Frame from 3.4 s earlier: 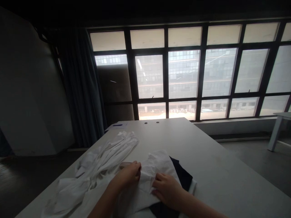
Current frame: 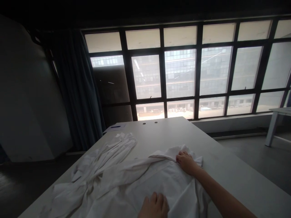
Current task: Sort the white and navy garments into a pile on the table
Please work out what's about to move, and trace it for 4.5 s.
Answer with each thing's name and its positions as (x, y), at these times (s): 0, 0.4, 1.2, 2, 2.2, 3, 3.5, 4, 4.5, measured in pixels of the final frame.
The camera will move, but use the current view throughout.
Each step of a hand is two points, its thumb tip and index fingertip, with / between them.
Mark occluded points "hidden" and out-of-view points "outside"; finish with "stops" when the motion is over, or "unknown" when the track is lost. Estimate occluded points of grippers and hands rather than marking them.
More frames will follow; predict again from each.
white garment: (157, 180) (159, 181) (160, 187) (162, 178) (149, 169) hidden (89, 153) (90, 174) (89, 174)
navy garment: (159, 160) (159, 160) (159, 160) (159, 160) (159, 160) (159, 160) (159, 160) (159, 160) (160, 178)
left hand: outside/(169, 206) outside outside/(154, 171) (160, 213)/(160, 170) (142, 176)/(148, 163) (111, 181)/(119, 159) (76, 156)/(78, 144) (128, 174)/(124, 163) (118, 170)/(122, 160)
right hand: (178, 160)/(176, 161) (183, 143)/(182, 144) (178, 190)/(172, 182) (190, 150)/(183, 142) (190, 144)/(183, 139) (164, 131)/(163, 122) (127, 140)/(125, 130) (124, 205)/(125, 183) (151, 200)/(148, 192)

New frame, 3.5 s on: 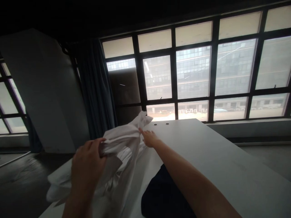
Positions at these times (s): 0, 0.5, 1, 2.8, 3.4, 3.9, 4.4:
white garment: (119, 151) (119, 167) (136, 170) stops
navy garment: (161, 194) (161, 194) (181, 184) (185, 173) (182, 174) (181, 169) (180, 170)
left hand: (103, 152)/(104, 141) (145, 174)/(140, 162) (135, 169)/(138, 160) unknown
right hand: (144, 140)/(142, 130) (146, 206)/(144, 183) (172, 205)/(168, 196) (227, 147)/(232, 146) (192, 173)/(193, 173) (200, 171)/(197, 157) (211, 172)/(206, 165)

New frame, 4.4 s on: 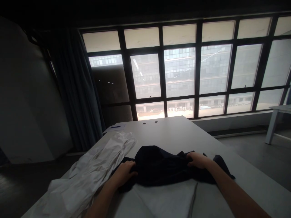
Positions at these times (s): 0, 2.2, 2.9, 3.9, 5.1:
navy garment: (163, 167) (105, 142) (92, 171) stops
white garment: (166, 200) (166, 200) (166, 200) (166, 187) (169, 180)
left hand: (136, 173)/(136, 169) (95, 166)/(92, 154) (137, 170)/(135, 160) (151, 189)/(151, 169) (140, 163)/(142, 162)
right hand: (190, 165)/(187, 158) (121, 130)/(123, 129) (151, 211)/(152, 193) unknown

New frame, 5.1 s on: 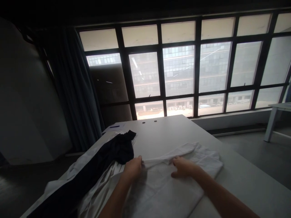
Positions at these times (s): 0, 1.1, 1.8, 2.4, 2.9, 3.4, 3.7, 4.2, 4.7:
white garment: (168, 180) (164, 176) (166, 175) (162, 177) (160, 173) (162, 176) (161, 173) (161, 166) (164, 160)
left hand: (138, 163)/(141, 162) (162, 183)/(157, 182) (165, 177)/(163, 174) (137, 166)/(131, 159) (174, 202)/(171, 190) (139, 168)/(137, 156) (175, 203)/(175, 198) (148, 163)/(146, 162) (131, 163)/(135, 160)
right hand: (174, 174)/(174, 164) (185, 162)/(177, 156) (175, 142)/(173, 144) (185, 162)/(186, 155) (196, 148)/(198, 147) (204, 144)/(206, 143) (194, 148)/(197, 147) (181, 180)/(172, 162) (204, 153)/(198, 150)

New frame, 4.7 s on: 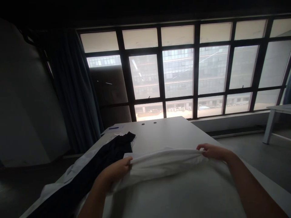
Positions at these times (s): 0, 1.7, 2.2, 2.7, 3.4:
white garment: (164, 162) (182, 190) (137, 164) (89, 174) (114, 161)
left hand: (130, 166)/(134, 163) (147, 217)/(150, 193) unknown

